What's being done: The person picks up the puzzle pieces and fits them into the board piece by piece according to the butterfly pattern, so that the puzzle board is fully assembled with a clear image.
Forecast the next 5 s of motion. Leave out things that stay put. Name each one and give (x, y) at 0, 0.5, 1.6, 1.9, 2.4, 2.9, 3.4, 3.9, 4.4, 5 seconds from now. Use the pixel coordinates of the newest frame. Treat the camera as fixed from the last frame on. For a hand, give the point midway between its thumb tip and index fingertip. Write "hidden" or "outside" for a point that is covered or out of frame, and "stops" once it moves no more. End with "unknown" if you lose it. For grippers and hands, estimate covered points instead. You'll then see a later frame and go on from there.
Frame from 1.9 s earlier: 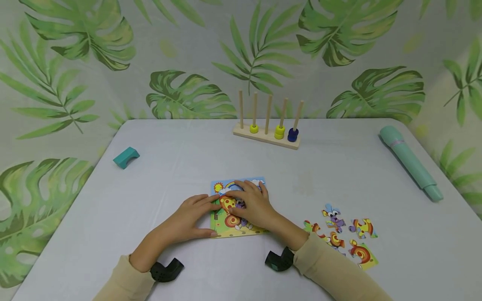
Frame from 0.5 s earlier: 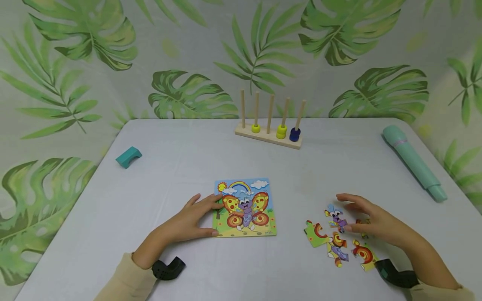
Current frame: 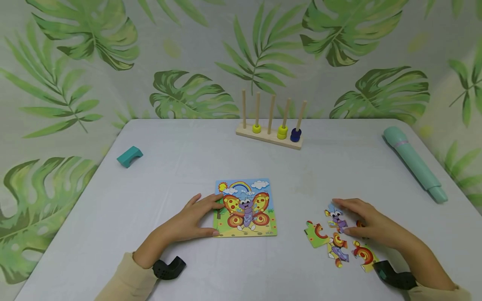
butterfly face puzzle piece: (337, 217) (338, 219) (283, 203) (251, 204) (248, 205) stops
right hand: (339, 215) (339, 216) (287, 200) (255, 202) (250, 201) stops

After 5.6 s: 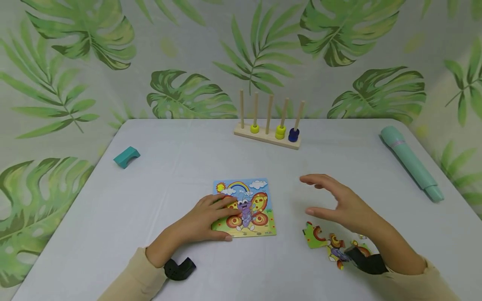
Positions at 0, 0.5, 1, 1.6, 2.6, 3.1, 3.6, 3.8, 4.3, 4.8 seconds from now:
yellow spotted wing puzzle piece: (364, 228) (364, 228) (364, 228) (363, 228) (363, 224) (364, 220) (320, 212) (289, 211) (259, 203) (259, 204)
right hand: (305, 194) (358, 207) (368, 218) (366, 224) (365, 225) (366, 221) (323, 214) (294, 212) (261, 203) (260, 205)

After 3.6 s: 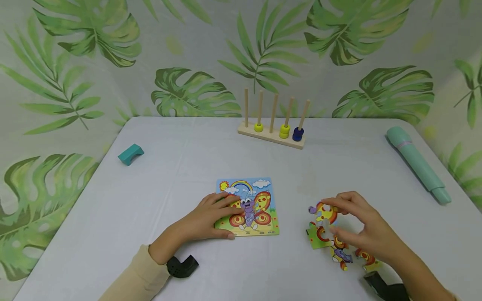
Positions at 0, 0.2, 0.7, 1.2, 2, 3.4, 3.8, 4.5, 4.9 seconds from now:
yellow spotted wing puzzle piece: (325, 212) (293, 211) (262, 202) (262, 203) (261, 203) (262, 202) (262, 202) (265, 198) (265, 198)
right hand: (328, 215) (298, 212) (265, 203) (264, 205) (263, 204) (266, 198) (266, 198) (266, 198) (280, 194)

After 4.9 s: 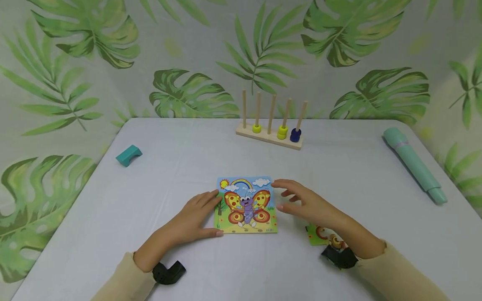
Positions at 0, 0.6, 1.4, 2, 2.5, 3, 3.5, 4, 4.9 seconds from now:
green grass corner puzzle piece: (317, 234) (317, 234) (318, 234) (315, 230) (266, 220) (232, 214) stops
right hand: (277, 195) (319, 220) (315, 232) (313, 227) (266, 218) (237, 211) stops

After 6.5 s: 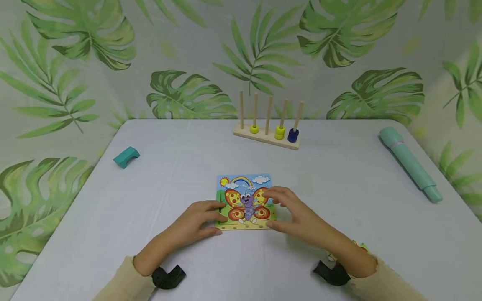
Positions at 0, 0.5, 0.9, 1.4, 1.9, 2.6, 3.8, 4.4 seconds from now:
butterfly body puzzle piece: (335, 245) (335, 245) (335, 245) (336, 252) (336, 253) (329, 241) (248, 217) (251, 216)
right hand: (267, 208) (337, 228) (336, 242) (334, 246) (334, 247) (328, 236) (252, 212) (248, 216)

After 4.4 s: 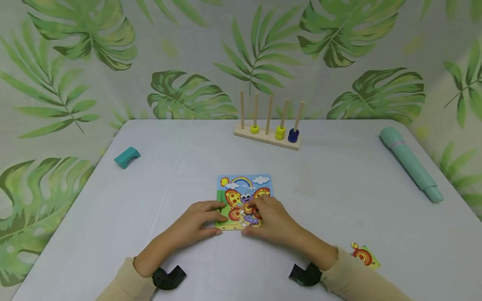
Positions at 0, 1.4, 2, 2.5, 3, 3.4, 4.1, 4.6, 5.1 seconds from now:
left hand: (228, 226) (228, 226) (235, 224) (235, 224) stops
right hand: (248, 216) (251, 218) (251, 213) (251, 213) (252, 213) (269, 209) (367, 246) (364, 257) (362, 251)

